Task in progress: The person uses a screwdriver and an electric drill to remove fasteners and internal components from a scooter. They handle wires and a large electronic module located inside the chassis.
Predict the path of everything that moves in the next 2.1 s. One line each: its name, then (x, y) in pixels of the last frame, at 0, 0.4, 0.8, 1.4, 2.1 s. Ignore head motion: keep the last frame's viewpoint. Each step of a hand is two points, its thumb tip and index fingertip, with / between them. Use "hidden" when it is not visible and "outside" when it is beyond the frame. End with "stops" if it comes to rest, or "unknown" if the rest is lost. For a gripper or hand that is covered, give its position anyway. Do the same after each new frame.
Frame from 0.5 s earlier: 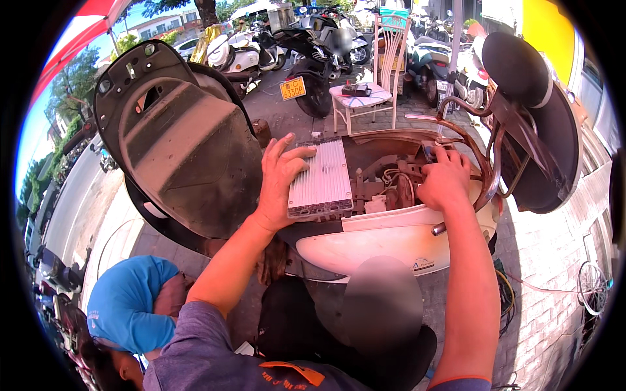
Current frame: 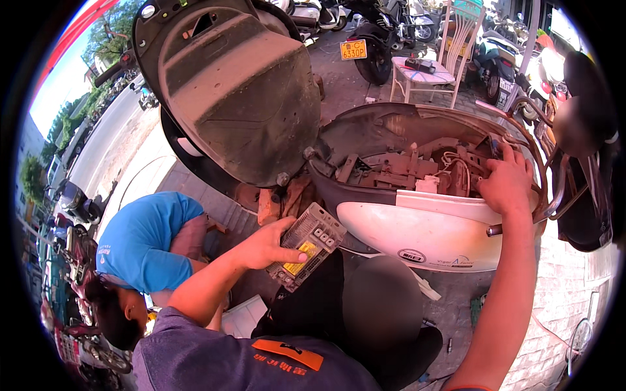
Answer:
silver finned electronic module: (306, 247) (277, 242) (305, 203) stops
left hand: (306, 256)/(305, 228) (277, 230)/(283, 232) (301, 202)/(285, 189) (317, 239)/(322, 258) (329, 254)/(333, 275)
right hand: (485, 183)/(489, 172) (488, 183)/(491, 173) (488, 181)/(488, 168) (481, 173)/(483, 159) (484, 172)/(487, 159)

